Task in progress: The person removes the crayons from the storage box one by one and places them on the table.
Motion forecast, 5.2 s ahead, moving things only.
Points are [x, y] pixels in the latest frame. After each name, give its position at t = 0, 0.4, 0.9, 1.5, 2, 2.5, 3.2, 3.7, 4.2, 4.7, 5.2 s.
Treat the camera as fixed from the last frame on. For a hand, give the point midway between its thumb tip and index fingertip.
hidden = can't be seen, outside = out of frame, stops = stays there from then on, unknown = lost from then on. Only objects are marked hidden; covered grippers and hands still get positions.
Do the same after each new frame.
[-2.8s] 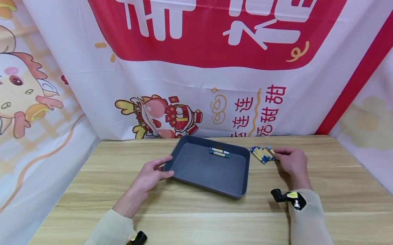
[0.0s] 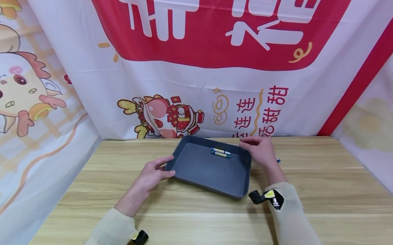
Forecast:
right hand: [238, 140] [230, 141] [226, 143] [222, 147] [221, 149] [220, 152] [217, 154] [217, 156] [216, 157] [215, 155] [219, 152]

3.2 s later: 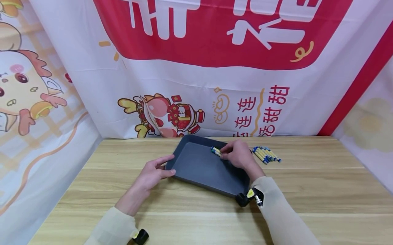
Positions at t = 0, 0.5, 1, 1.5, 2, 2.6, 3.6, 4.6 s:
yellow-wrapped dark teal crayon: [218, 153] [218, 155] [217, 156] [217, 154] [220, 151] [229, 147] [255, 140] [265, 142]
right hand: [218, 154] [217, 155] [216, 156] [215, 154] [219, 151] [229, 147] [253, 140] [263, 143]

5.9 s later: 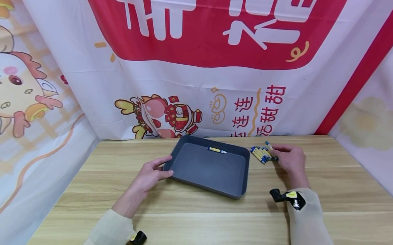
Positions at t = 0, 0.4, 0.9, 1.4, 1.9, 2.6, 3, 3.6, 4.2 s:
right hand: [268, 147] [270, 148] [272, 149] [272, 150] [270, 147] [255, 139] [247, 139] [239, 139] [231, 141]

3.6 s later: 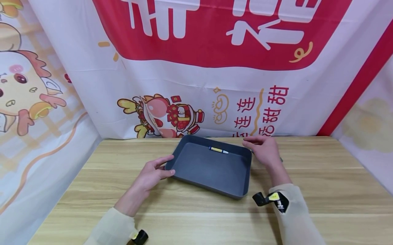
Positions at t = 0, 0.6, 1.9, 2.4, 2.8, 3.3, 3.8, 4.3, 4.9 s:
right hand: [241, 140] [233, 141] [222, 147] [219, 148] [218, 150] [216, 153] [216, 154] [217, 152] [221, 150]

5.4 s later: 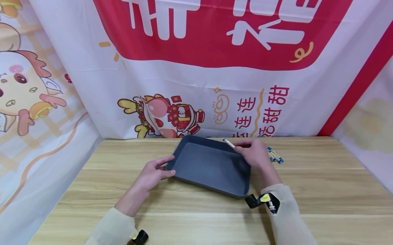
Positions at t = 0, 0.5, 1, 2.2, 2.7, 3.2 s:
yellow-wrapped blue and white crayon: [230, 144] [246, 139] [258, 139] [278, 146] [276, 150] [277, 151]
right hand: [231, 145] [247, 141] [258, 140] [277, 148] [276, 152] [277, 152]

